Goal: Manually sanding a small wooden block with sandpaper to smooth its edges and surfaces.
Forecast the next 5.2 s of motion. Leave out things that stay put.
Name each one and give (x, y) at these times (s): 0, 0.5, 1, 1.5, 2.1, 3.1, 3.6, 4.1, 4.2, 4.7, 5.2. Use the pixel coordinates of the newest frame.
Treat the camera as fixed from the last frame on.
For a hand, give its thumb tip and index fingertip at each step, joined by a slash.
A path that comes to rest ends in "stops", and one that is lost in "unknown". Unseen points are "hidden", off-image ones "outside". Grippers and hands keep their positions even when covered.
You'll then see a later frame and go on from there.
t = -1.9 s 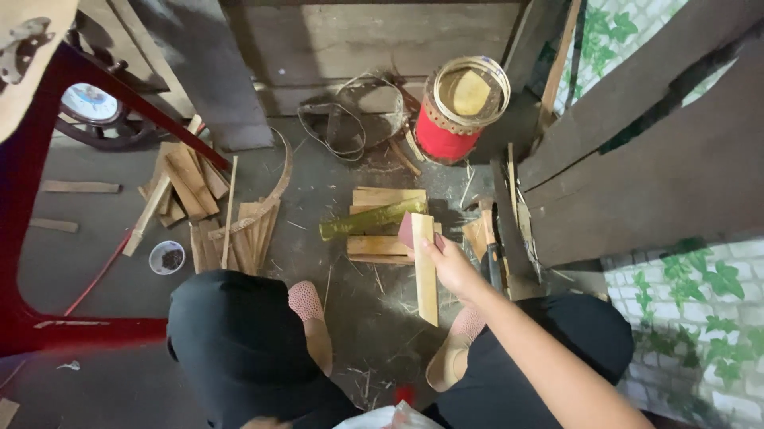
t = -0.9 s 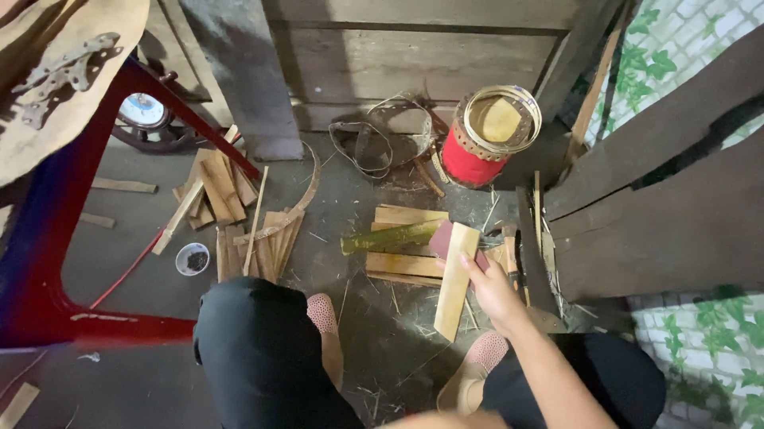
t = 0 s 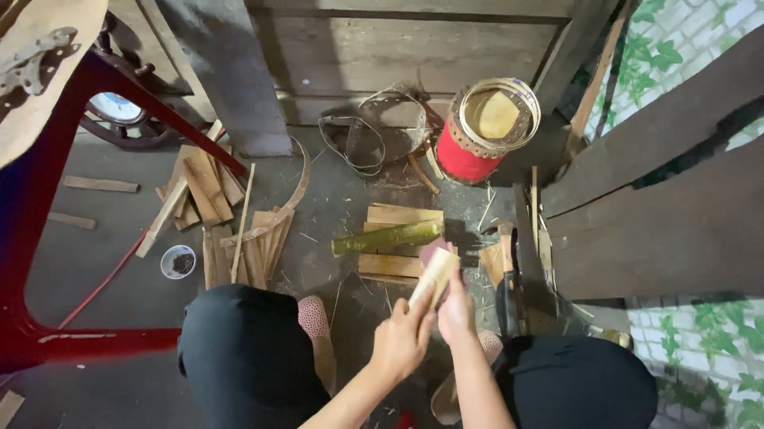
flat pale wooden slat: (427, 290) (435, 295) (437, 298) (434, 298) (434, 299) (429, 298) (431, 294) (432, 308) (433, 308) (434, 303) (427, 301)
maroon sandpaper piece: (434, 254) (444, 257) (448, 258) (447, 257) (451, 259) (456, 258) (457, 258) (463, 263) (464, 263) (460, 257) (456, 257)
left hand: (427, 314)/(424, 283) (431, 320)/(432, 291) (433, 325)/(435, 292) (430, 325)/(433, 291) (431, 326)/(437, 294) (432, 326)/(436, 293) (429, 323)/(422, 284) (434, 318)/(433, 302) (432, 317)/(431, 296) (430, 325)/(425, 281) (421, 327)/(420, 285)
right hand: (456, 265)/(446, 248) (471, 263)/(458, 244) (478, 263)/(462, 243) (476, 265)/(461, 245) (477, 267)/(460, 249) (482, 269)/(456, 262) (477, 265)/(460, 256) (479, 263)/(471, 235) (479, 264)/(470, 236) (475, 260)/(460, 239) (455, 269)/(456, 252)

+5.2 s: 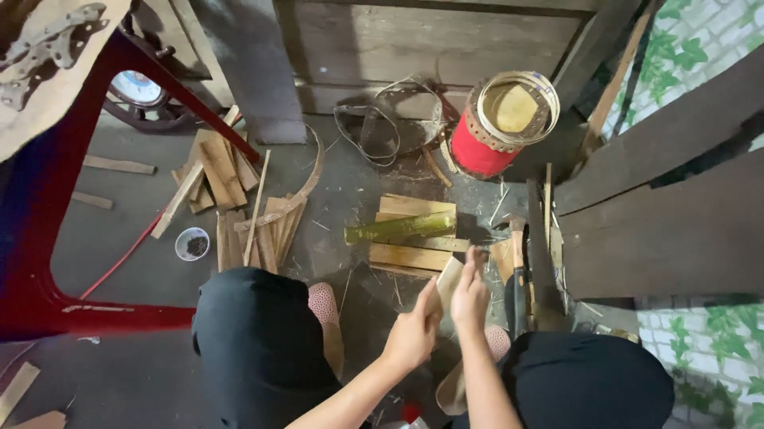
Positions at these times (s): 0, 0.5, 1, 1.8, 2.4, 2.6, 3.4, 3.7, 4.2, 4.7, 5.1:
flat pale wooden slat: (439, 296) (437, 295) (433, 288) (435, 294) (435, 290) (425, 283) (426, 266) (445, 211) (441, 239) (452, 224) (455, 237)
left hand: (432, 321)/(432, 280) (431, 320)/(428, 282) (428, 318)/(427, 284) (426, 322)/(425, 288) (426, 316)/(423, 284) (426, 311)/(420, 279) (431, 289)/(426, 253) (441, 240)/(445, 202) (446, 242)/(452, 207) (457, 222)/(461, 196) (475, 225)/(467, 187)
right hand: (468, 266)/(468, 250) (463, 266)/(465, 247) (453, 266)/(458, 245) (454, 268)/(457, 248) (454, 267)/(458, 245) (444, 271)/(447, 248) (435, 253)/(440, 223) (461, 203)/(464, 167) (461, 210)/(465, 174) (471, 196)/(478, 155) (476, 189)/(474, 145)

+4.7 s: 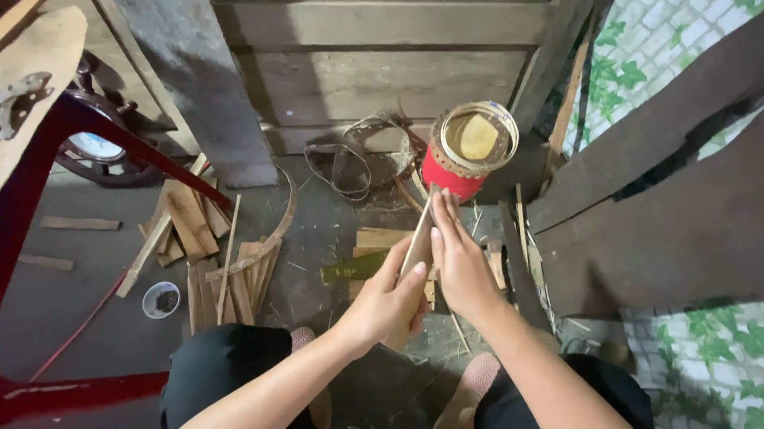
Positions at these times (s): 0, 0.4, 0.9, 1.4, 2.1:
flat pale wooden slat: (414, 268) (415, 286) (360, 207) (304, 285) (321, 268)
maroon sandpaper piece: hidden hidden (575, 223) (451, 308) (437, 320)
left hand: (418, 268)/(423, 237) (432, 274)/(424, 231) (366, 216)/(358, 171) (313, 287)/(307, 291) (327, 272)/(329, 268)
right hand: (433, 236)/(435, 195) (431, 234)/(424, 189) (583, 241)/(569, 231) (485, 320)/(478, 313) (447, 308)/(443, 318)

